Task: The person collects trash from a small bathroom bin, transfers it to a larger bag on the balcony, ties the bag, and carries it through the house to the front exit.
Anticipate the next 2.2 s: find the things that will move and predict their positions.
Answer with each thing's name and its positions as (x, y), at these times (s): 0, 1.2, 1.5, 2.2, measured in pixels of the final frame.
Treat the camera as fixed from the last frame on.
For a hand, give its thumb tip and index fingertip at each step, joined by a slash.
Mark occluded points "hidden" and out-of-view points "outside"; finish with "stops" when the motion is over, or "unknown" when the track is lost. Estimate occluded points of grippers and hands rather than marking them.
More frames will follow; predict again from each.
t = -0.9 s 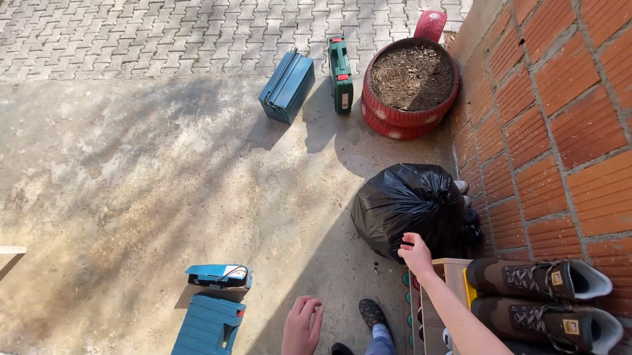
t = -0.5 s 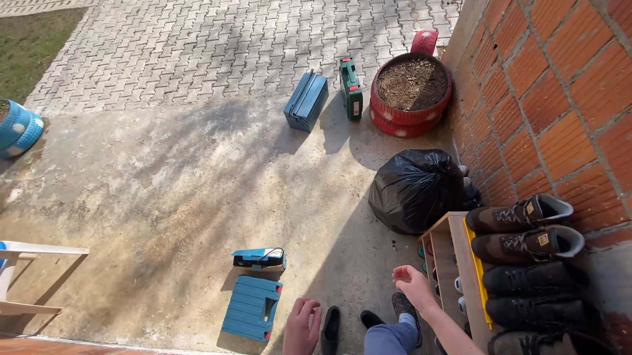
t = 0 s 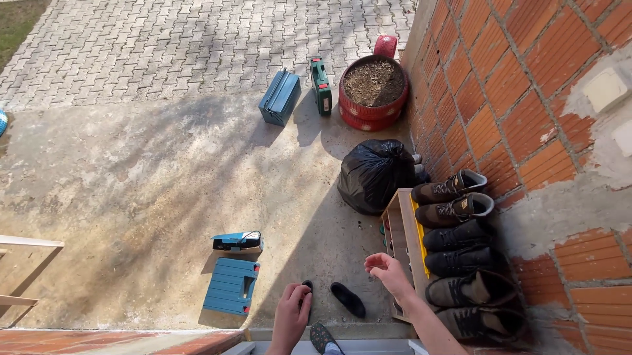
left hand: (310, 295)/(311, 293) (335, 326)/(320, 293) (351, 287)/(357, 269) (304, 290)/(302, 277)
right hand: (371, 270)/(365, 263) (336, 323)/(316, 298) (356, 275)/(343, 256) (357, 323)/(333, 312)

